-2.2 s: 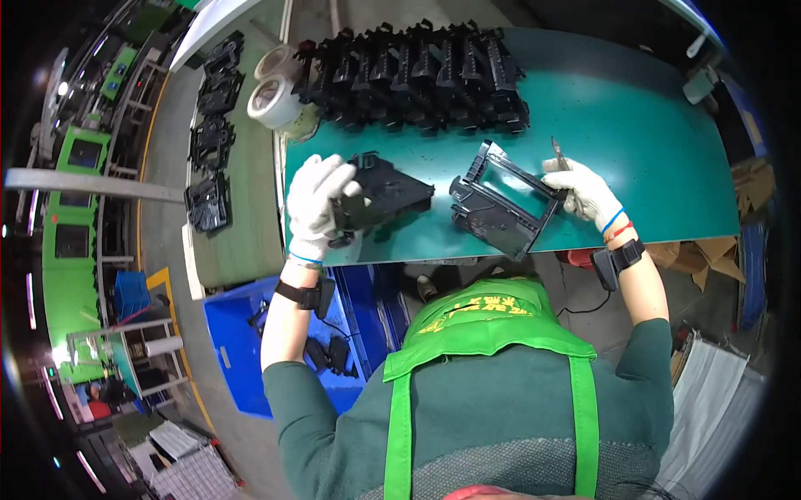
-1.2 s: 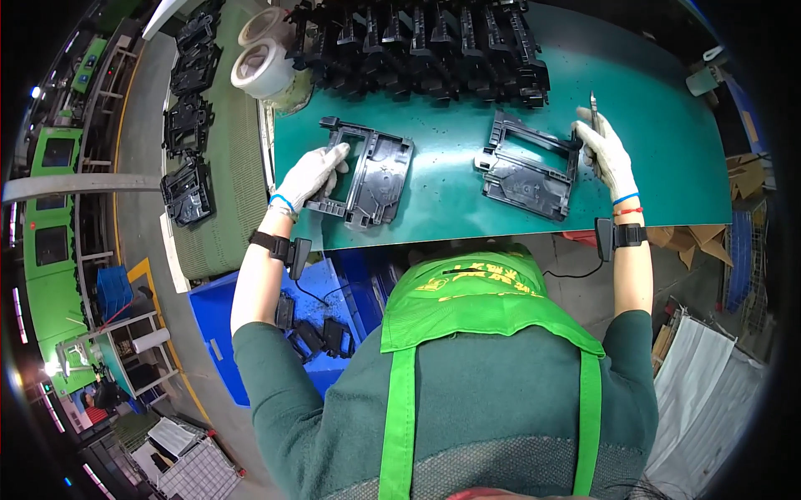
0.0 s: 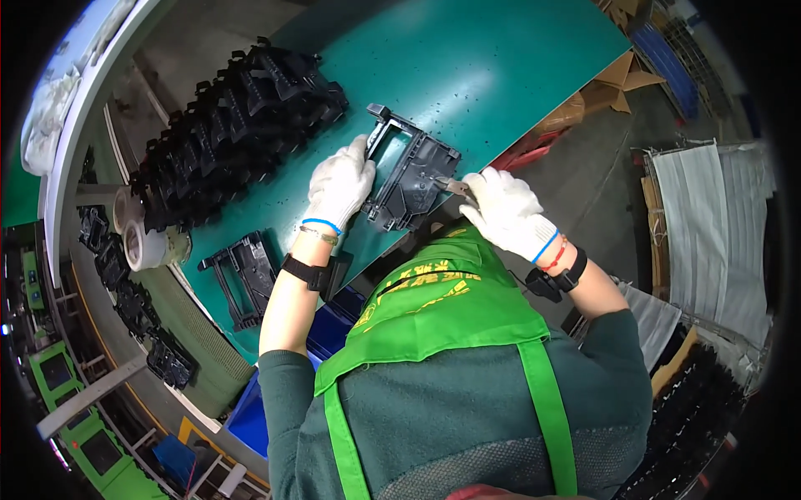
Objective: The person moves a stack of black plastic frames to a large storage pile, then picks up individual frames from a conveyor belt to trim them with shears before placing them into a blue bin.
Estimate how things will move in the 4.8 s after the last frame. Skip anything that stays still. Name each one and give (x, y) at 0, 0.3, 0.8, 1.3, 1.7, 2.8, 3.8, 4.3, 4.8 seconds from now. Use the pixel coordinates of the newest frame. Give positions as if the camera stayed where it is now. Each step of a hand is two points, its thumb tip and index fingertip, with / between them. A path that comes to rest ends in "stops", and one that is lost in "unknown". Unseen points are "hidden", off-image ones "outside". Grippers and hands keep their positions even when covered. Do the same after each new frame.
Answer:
black plastic frame: (247, 278) (247, 278) (247, 278) (247, 278) (247, 278) (247, 278) (261, 275) (395, 81) (294, 74)
black plastic frame: (411, 170) (410, 173) (405, 169) (355, 220) (356, 224) (334, 227) (378, 182) (461, 74) (338, 60)
metal shears: (456, 187) (446, 188) (439, 181) (414, 143) (396, 150) (393, 201) (388, 226) (509, 99) (386, 62)
left hand: (369, 164)/(361, 140) (368, 165)/(361, 140) (366, 162)/(358, 139) (319, 202)/(332, 167) (319, 212)/(334, 174) (383, 227)/(360, 191) (248, 297)/(221, 274) (377, 92)/(375, 59) (310, 58)/(307, 64)
right hand: (469, 209)/(469, 181) (465, 209)/(464, 182) (465, 193)/(466, 177) (440, 159)/(422, 126) (426, 155)/(405, 140) (383, 211)/(386, 216) (412, 228)/(389, 217) (474, 120)/(481, 98) (374, 86)/(370, 61)

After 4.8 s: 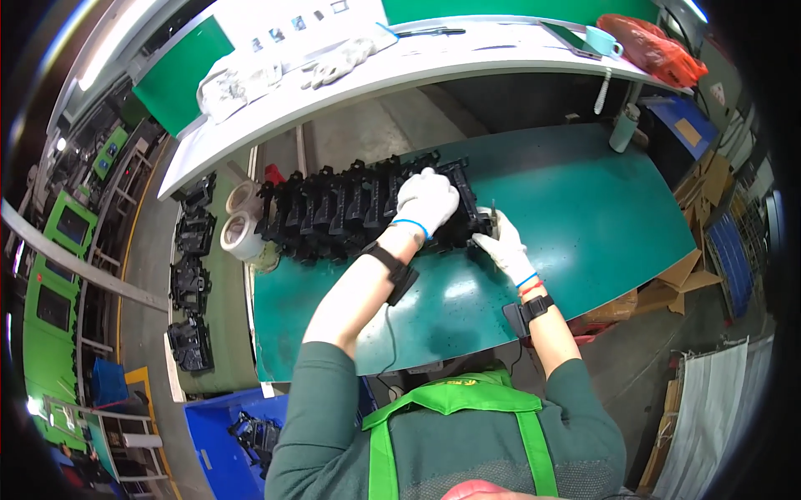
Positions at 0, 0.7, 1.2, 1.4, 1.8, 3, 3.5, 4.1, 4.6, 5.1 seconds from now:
black plastic frame: (462, 203) (495, 183) (516, 198) stops
metal shears: (494, 220) (531, 207) (555, 198) (512, 226) (343, 328) (452, 290) (437, 278) (443, 289) (418, 294) (528, 246)
black plastic frame: (190, 344) (184, 344) (188, 344) (186, 357) (280, 343) (395, 329) (385, 332) (348, 292) (355, 294) (382, 314)
black plastic frame: hidden (184, 344) (189, 346) (188, 359) (285, 354) (309, 303) stops
left hand: (445, 193)/(440, 194) (206, 354)/(192, 355) (219, 341)/(207, 341) (213, 342)/(205, 348) (287, 294)/(309, 308) (366, 313)/(377, 289) (369, 309)/(392, 288) (325, 309)/(335, 301) (330, 316)/(342, 308) (350, 323)/(356, 319)
right hand: (478, 235)/(483, 214) (520, 217)/(532, 191) (533, 212)/(544, 187) (493, 222)/(505, 200) (335, 349)/(329, 315) (457, 310)/(458, 282) (457, 285)/(443, 271) (439, 301)/(440, 275) (421, 303)/(418, 278) (517, 259)/(528, 244)

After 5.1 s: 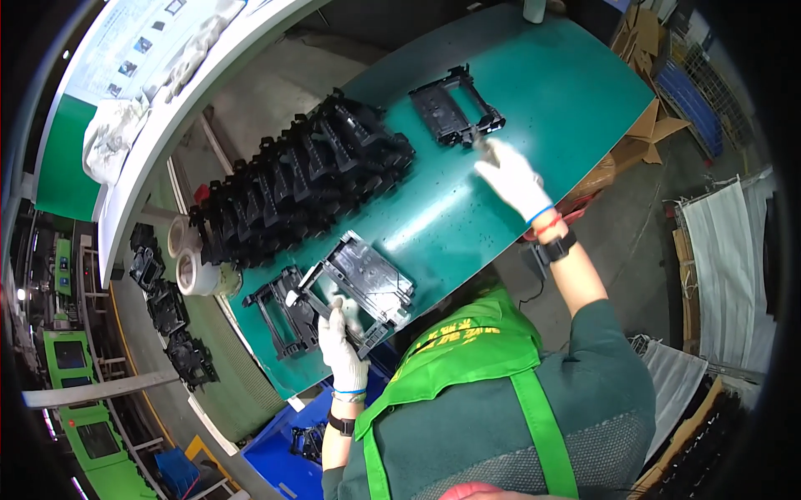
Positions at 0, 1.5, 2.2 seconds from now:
black plastic frame: (452, 109) (392, 115) (387, 128)
metal shears: (482, 147) (427, 132) (415, 269)
black plastic frame: (358, 287) (385, 296) (370, 290)
left hand: (335, 308)/(339, 300) (361, 313)/(365, 307) (352, 301)/(359, 293)
right hand: (475, 165)/(480, 145) (418, 147)/(415, 126) (421, 283)/(401, 254)

